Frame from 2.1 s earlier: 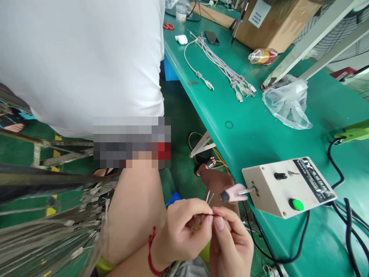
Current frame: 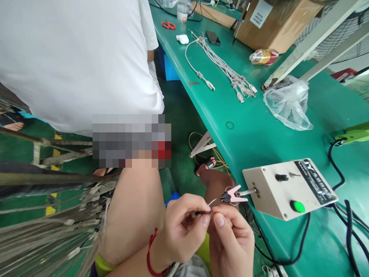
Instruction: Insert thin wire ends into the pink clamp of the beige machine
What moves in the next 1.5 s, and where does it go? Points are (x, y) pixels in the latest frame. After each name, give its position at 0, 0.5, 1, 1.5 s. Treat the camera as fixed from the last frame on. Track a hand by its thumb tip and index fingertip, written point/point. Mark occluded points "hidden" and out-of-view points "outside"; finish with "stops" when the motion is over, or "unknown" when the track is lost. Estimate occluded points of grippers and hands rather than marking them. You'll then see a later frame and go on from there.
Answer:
cable with thin colored wire ends: (206, 212) (204, 215) (208, 207) (212, 199)
left hand: (206, 216)/(208, 215) (206, 216)/(209, 219) (204, 205)/(211, 211) (207, 197)/(216, 202)
right hand: (214, 215)/(215, 212) (213, 216)/(213, 214) (252, 193)/(236, 179) (248, 190)/(237, 185)

